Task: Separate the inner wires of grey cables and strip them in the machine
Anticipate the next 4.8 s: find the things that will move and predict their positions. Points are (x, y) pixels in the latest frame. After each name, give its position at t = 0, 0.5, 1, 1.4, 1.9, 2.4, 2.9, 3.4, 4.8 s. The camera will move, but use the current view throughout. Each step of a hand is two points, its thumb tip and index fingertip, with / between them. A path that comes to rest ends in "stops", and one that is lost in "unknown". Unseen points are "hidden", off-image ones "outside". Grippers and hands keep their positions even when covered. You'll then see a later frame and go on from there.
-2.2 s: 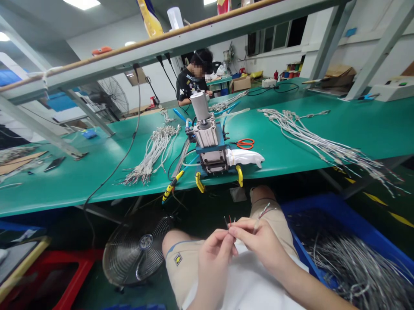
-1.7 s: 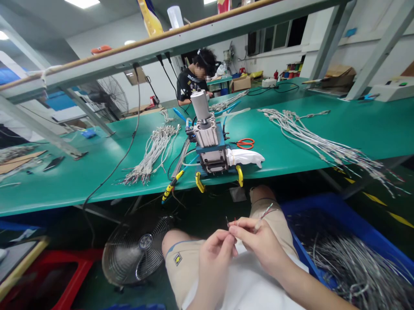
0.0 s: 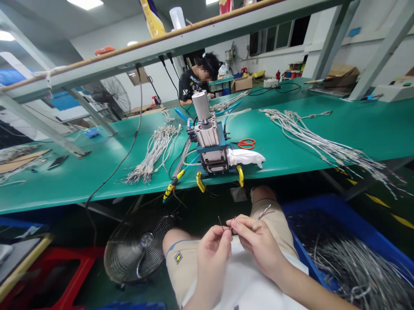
right hand: (232, 220)/(228, 230) (227, 225)/(228, 233) (230, 223)/(236, 230) (226, 227)/(226, 234) (229, 228)/(231, 228) (229, 225)/(234, 233) (227, 228)/(230, 237) (234, 219)/(233, 227) (236, 215)/(233, 218)

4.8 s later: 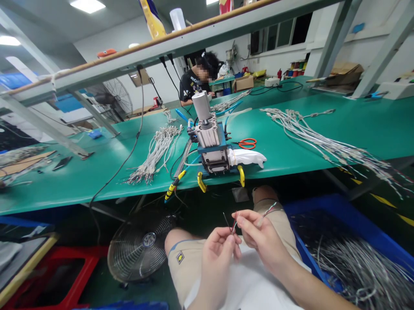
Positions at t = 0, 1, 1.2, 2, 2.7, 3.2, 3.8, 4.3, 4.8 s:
left hand: (234, 235)/(233, 233) (236, 233)/(227, 239) (233, 234)/(224, 242) (236, 234)/(229, 238) (236, 231)/(236, 238) (232, 231)/(232, 242) (234, 234)/(236, 246) (233, 233)/(232, 244) (232, 232)/(231, 242)
right hand: (237, 216)/(234, 218) (230, 224)/(234, 236) (229, 224)/(232, 236) (235, 220)/(237, 233) (232, 223)/(235, 236) (231, 225)/(233, 237) (234, 231)/(238, 235) (236, 222)/(235, 221) (234, 227)/(240, 235)

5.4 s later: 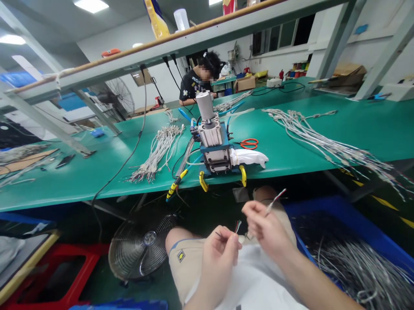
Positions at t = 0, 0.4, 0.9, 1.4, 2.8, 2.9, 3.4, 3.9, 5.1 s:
grey cable with coloured inner wires: (241, 231) (232, 229) (235, 231) (234, 230) (240, 229) (240, 224) (233, 202) (231, 196) (224, 210)
left hand: (239, 232)/(233, 243) (231, 229)/(228, 241) (235, 233)/(233, 244) (235, 233)/(236, 240) (238, 228)/(236, 239) (239, 223)/(237, 232) (231, 206)/(239, 218) (228, 199)/(235, 216) (212, 168)/(221, 174)
right hand: (242, 210)/(246, 217) (233, 228)/(233, 226) (236, 225)/(240, 232) (234, 229)/(232, 232) (239, 218)/(243, 225) (237, 214)/(243, 221) (230, 194)/(236, 199) (230, 189)/(235, 194) (235, 197)/(235, 202)

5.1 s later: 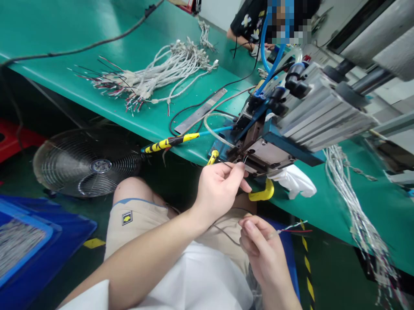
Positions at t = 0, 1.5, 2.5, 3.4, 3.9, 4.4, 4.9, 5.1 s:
grey cable with coloured inner wires: (225, 233) (223, 234) (221, 235) (218, 242) (216, 244) (224, 248) (257, 249) (269, 261)
left hand: (244, 162)/(252, 182) (243, 161)/(250, 184) (244, 162)/(251, 187) (242, 162)/(249, 186) (243, 163)/(251, 181) (246, 183)/(251, 207) (257, 237)/(253, 255) (267, 258)/(259, 279)
right hand: (246, 221)/(240, 224) (242, 223)/(235, 229) (240, 222)/(233, 227) (240, 229)/(233, 234) (237, 231)/(231, 235) (243, 229)/(234, 233) (266, 237)/(248, 228) (278, 258)/(262, 260)

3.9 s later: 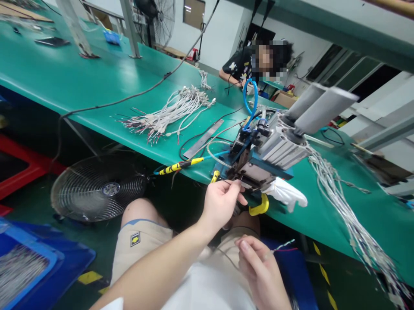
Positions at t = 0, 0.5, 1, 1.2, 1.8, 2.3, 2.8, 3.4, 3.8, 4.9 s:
grey cable with coloured inner wires: (223, 252) (229, 254) (255, 249) (265, 258) (268, 275) (266, 280) (270, 291) (260, 270) (261, 268) (268, 279)
left hand: (240, 179)/(248, 194) (243, 195)/(249, 216) (254, 238)/(254, 256) (263, 255)/(260, 277) (261, 270)/(252, 280) (264, 274)/(252, 284) (266, 278)/(258, 289) (267, 263)/(259, 277) (270, 259)/(260, 270) (262, 264)/(258, 283)
right hand: (241, 240)/(235, 247) (244, 237)/(238, 243) (261, 237)/(247, 233) (269, 251)/(258, 255) (285, 255)/(272, 260) (273, 271)/(258, 275) (279, 272)/(280, 292) (262, 248)/(265, 259) (264, 243)/(266, 256) (280, 263)/(275, 276)

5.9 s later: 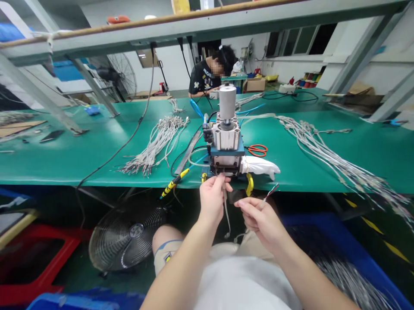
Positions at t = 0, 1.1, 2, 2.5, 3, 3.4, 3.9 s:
grey cable with coloured inner wires: (228, 220) (238, 219) (231, 222) (233, 218) (240, 209) (246, 211) (244, 214)
left hand: (225, 173)/(229, 180) (237, 206)/(237, 211) (227, 189)/(226, 193) (225, 179)/(224, 184) (237, 200)/(235, 203) (242, 213)/(240, 219) (243, 215)/(240, 219)
right hand: (239, 202)/(236, 207) (236, 199)/(239, 207) (234, 194)/(232, 195) (239, 204)/(238, 204) (235, 193)/(235, 194) (247, 187)/(260, 194) (241, 200)/(248, 206)

